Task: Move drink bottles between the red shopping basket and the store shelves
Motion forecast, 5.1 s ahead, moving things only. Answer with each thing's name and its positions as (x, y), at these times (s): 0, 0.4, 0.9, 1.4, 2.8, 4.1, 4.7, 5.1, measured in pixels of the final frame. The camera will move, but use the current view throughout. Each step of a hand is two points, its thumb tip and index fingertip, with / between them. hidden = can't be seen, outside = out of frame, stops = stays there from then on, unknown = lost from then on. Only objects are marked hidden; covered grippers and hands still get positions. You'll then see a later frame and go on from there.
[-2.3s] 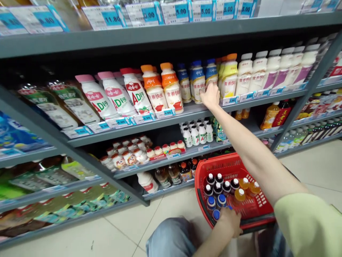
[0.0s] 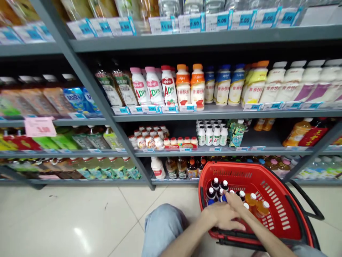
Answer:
blue-capped cream milk drink bottle: hidden (227, 193) (232, 186) (240, 185) (247, 194) (249, 199) (250, 200) (247, 198)
left hand: (247, 228)/(237, 229) (218, 176)/(216, 175) (218, 183)/(222, 184) (230, 207)/(226, 190) (234, 207)/(246, 201) (246, 200)/(246, 196) (248, 198)/(248, 197) (246, 197)/(245, 196)
right hand: (225, 198)/(223, 193) (228, 185)/(231, 185) (247, 175)/(245, 176) (253, 165)/(254, 172) (252, 165)/(251, 169) (257, 170)/(253, 175) (257, 170)/(254, 175) (254, 168)/(251, 174)

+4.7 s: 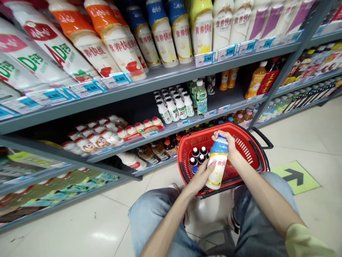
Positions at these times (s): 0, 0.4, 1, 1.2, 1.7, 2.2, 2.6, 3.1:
blue-capped cream milk drink bottle: (217, 162) (215, 161) (211, 155) (211, 162) (217, 171) (215, 169) (216, 170) (208, 139)
left hand: (215, 162)/(217, 159) (213, 162)/(215, 159) (212, 165)/(204, 156) (208, 161)/(210, 161) (224, 184)/(221, 175) (219, 186)/(209, 166) (222, 189)/(216, 166) (220, 189)/(217, 180)
right hand: (220, 133)/(218, 139) (217, 133)/(216, 139) (215, 131)/(213, 140) (211, 133)/(212, 140) (213, 149)/(220, 154) (211, 149)/(221, 154) (214, 151)/(223, 154) (209, 120)/(219, 120)

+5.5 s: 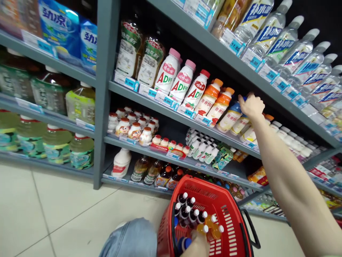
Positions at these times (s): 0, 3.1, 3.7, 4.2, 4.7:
right hand: (239, 96)/(247, 98) (231, 120)/(233, 121) (218, 162)/(216, 167) (204, 236)/(200, 219) (223, 229)/(217, 220)

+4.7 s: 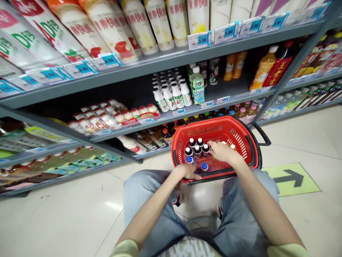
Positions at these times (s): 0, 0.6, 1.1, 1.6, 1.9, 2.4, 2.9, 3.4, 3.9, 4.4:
blue-capped cream milk drink bottle: (190, 161) (190, 163) (191, 163) (191, 150) (191, 157) (200, 139) (200, 140) (200, 142) (201, 142) (203, 145)
left hand: (199, 179)/(194, 175) (191, 165)/(192, 161) (190, 170)/(194, 161) (186, 151)/(187, 145) (185, 158)/(187, 153) (186, 153)/(190, 150) (194, 155)/(198, 150) (190, 147)/(198, 148) (195, 147)/(197, 147) (199, 151)/(199, 144)
right hand: (210, 152)/(208, 148) (209, 155)/(208, 149) (206, 152)/(204, 147) (196, 164)/(192, 147) (193, 164)/(189, 156) (197, 135)/(197, 137) unknown

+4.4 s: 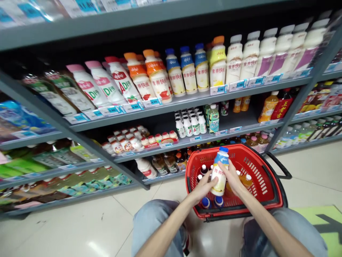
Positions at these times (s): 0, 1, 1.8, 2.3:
blue-capped cream milk drink bottle: (220, 172) (214, 172) (195, 112) (189, 62)
left hand: (219, 178)/(217, 170) (218, 167)/(213, 165) (198, 84)/(190, 83) (190, 29)/(179, 24)
right hand: (218, 163)/(219, 159) (209, 177)/(213, 160) (212, 186)/(207, 172) (212, 191)/(207, 184)

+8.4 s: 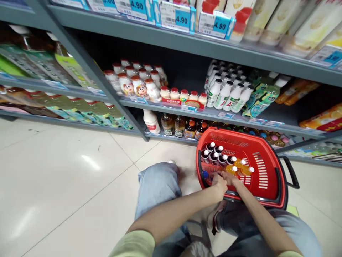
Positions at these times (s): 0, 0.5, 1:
left hand: (219, 193)/(222, 193) (219, 192)/(222, 190) (219, 181)/(222, 176)

